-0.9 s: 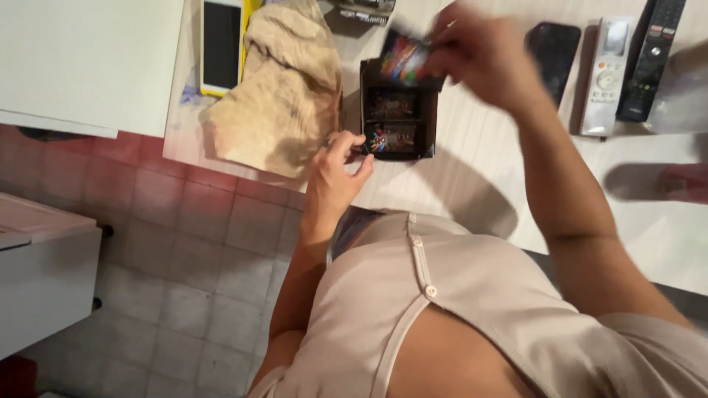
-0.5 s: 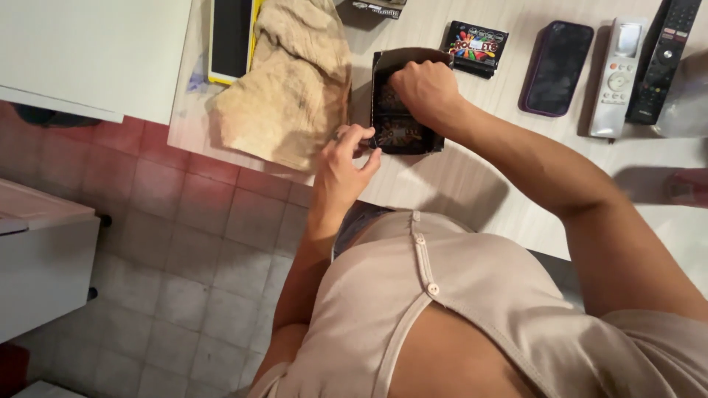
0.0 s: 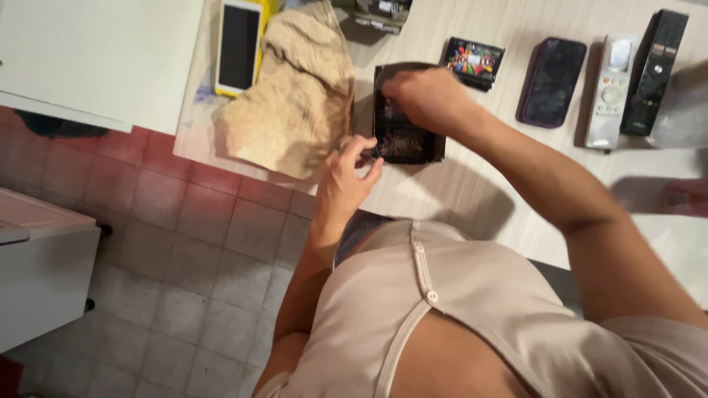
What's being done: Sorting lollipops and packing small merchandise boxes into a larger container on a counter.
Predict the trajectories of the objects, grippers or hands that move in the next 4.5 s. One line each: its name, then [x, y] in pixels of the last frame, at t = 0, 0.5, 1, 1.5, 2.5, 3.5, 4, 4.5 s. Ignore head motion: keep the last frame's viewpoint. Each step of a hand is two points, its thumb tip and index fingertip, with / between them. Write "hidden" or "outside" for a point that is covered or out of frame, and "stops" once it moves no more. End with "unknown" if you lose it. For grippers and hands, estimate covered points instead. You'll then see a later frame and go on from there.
open black cardboard display box: [409, 115] [410, 114] [407, 116] [409, 114] [409, 112] [410, 110] [405, 61] outside
black candy packet with colorful print: [473, 60] [469, 56] [402, 105] [394, 110] hidden hidden hidden hidden
black candy packet with colorful print: [471, 81] [471, 81] [471, 81] [471, 81] [403, 101] [404, 101] [385, 55] hidden
left hand: [379, 161]/[374, 146] [380, 161]/[373, 147] [379, 161]/[372, 149] [378, 158]/[372, 147] [382, 158]/[372, 146] [361, 122]/[375, 117] [372, 60]/[355, 86] outside
right hand: [410, 82]/[412, 97] [476, 56]/[488, 48] [417, 90]/[409, 83] [401, 96]/[410, 110] [426, 82]/[416, 82] [520, 95]/[527, 97] [502, 176]/[506, 176] [475, 162]/[479, 158]

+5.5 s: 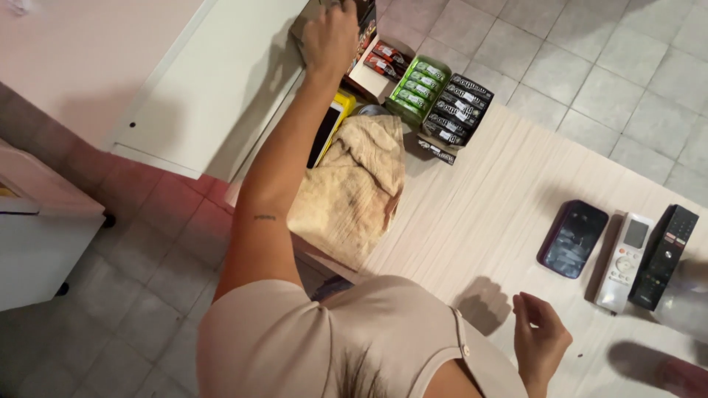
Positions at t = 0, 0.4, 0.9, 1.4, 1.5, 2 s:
open black cardboard display box: [334, 29] [316, 58] stops
beige cloth: [352, 188] [352, 188] [335, 173] [202, 135] [164, 128] [120, 96]
left hand: [352, 31]/[344, 6] [359, 176]/[357, 183] [361, 199]/[380, 174] [135, 117]/[77, 77] [80, 104]/[10, 66] [109, 51]/[87, 35]
right hand: [519, 300]/[522, 298] [545, 251]/[596, 250] [547, 245]/[594, 242] [531, 281]/[587, 290] [539, 287]/[586, 294] [533, 285]/[558, 279]

